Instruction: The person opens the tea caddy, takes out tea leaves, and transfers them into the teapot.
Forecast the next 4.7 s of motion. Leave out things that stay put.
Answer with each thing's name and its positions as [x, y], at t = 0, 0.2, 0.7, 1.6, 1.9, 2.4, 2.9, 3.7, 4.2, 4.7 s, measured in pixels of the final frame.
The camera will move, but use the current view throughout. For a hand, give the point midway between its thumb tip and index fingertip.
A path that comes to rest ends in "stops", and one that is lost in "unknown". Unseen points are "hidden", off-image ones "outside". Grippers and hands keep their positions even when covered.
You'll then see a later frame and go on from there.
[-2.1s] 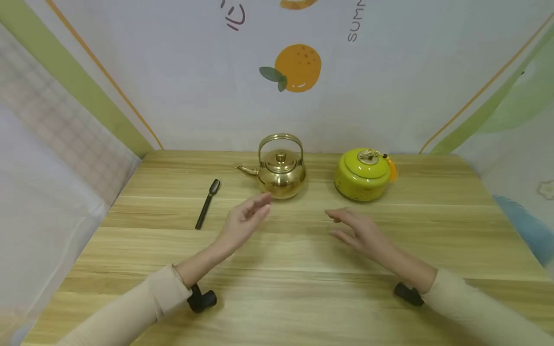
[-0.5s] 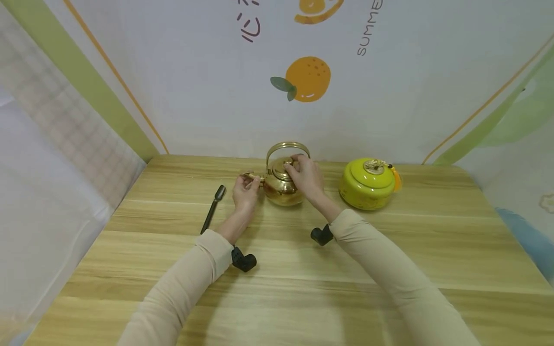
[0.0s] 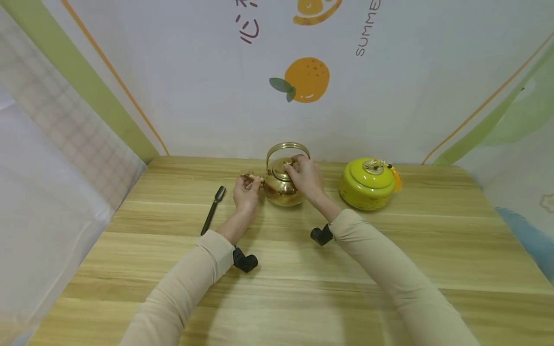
gold teapot lid: [284, 169] [284, 169] [284, 169] [294, 216] [296, 224] [297, 231] [298, 226] stops
left hand: [252, 176] [252, 176] [252, 176] [252, 175] [252, 176] [252, 176] [249, 176] [287, 190] [331, 187] [346, 181]
right hand: [284, 162] [284, 162] [285, 164] [292, 213] [293, 222] [293, 228] [308, 219] [369, 191] [389, 173] [379, 162]

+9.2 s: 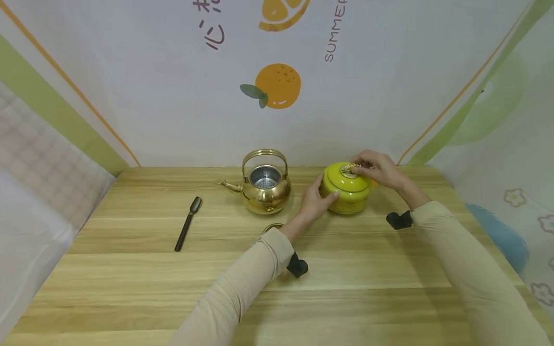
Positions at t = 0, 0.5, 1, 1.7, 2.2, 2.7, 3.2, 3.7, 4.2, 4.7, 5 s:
yellow caddy lid with orange tassel: [348, 176] [348, 175] [348, 175] [348, 176] [348, 176] [348, 175] [348, 175] [355, 154] [389, 184] [403, 223] [397, 227]
right hand: [349, 169] [350, 169] [350, 169] [349, 169] [349, 168] [350, 168] [350, 168] [361, 150] [394, 177] [405, 217] [400, 222]

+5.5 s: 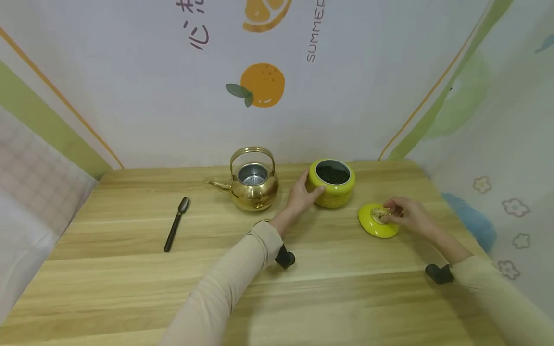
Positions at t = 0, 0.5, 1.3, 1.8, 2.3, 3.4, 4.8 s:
dark tea scoop: [177, 223] [177, 223] [177, 223] [177, 222] [177, 222] [219, 218] [315, 171]
left hand: [312, 177] [296, 194] [179, 221] [164, 234] [165, 240] [193, 228] [302, 163]
right hand: [381, 214] [369, 190] [339, 173] stops

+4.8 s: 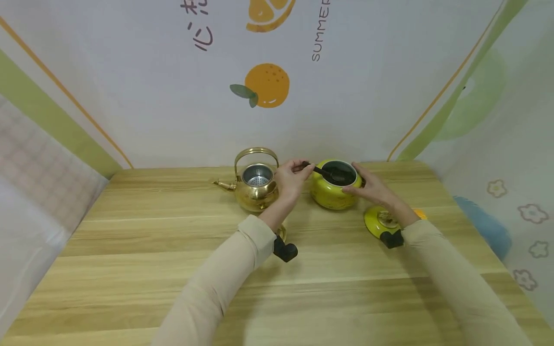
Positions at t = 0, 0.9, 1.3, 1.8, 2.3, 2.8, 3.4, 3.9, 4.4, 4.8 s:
dark tea scoop: [320, 172] [326, 174] [328, 175] [327, 176] [322, 175] [318, 174] [298, 176] [252, 182] [232, 182] [233, 181]
scoopful of dark tea leaves: hidden hidden hidden hidden hidden [337, 174] [323, 172] [276, 175] [252, 176] [252, 176]
left hand: [307, 164] [318, 171] [320, 173] [320, 173] [313, 172] [303, 172] [277, 178] [226, 185] [208, 184] [211, 183]
right hand: [344, 175] [345, 175] [345, 175] [344, 175] [345, 176] [345, 175] [347, 174] [324, 171] [279, 177] [267, 178]

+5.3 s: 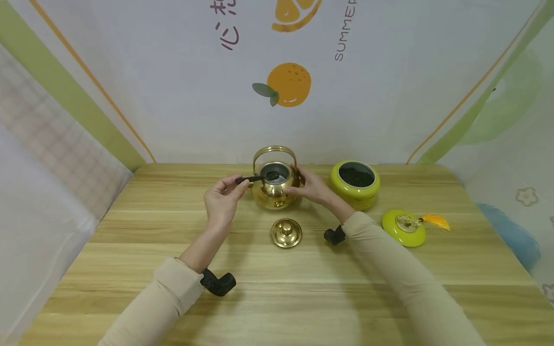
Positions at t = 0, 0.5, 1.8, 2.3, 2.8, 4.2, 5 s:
dark tea scoop: [256, 178] [257, 176] [298, 175] [331, 173] [339, 169] [347, 174] [345, 175]
left hand: [240, 179] [241, 180] [273, 174] [309, 168] [325, 162] [343, 171] [337, 173]
right hand: [283, 177] [284, 176] [361, 171] [364, 179] stops

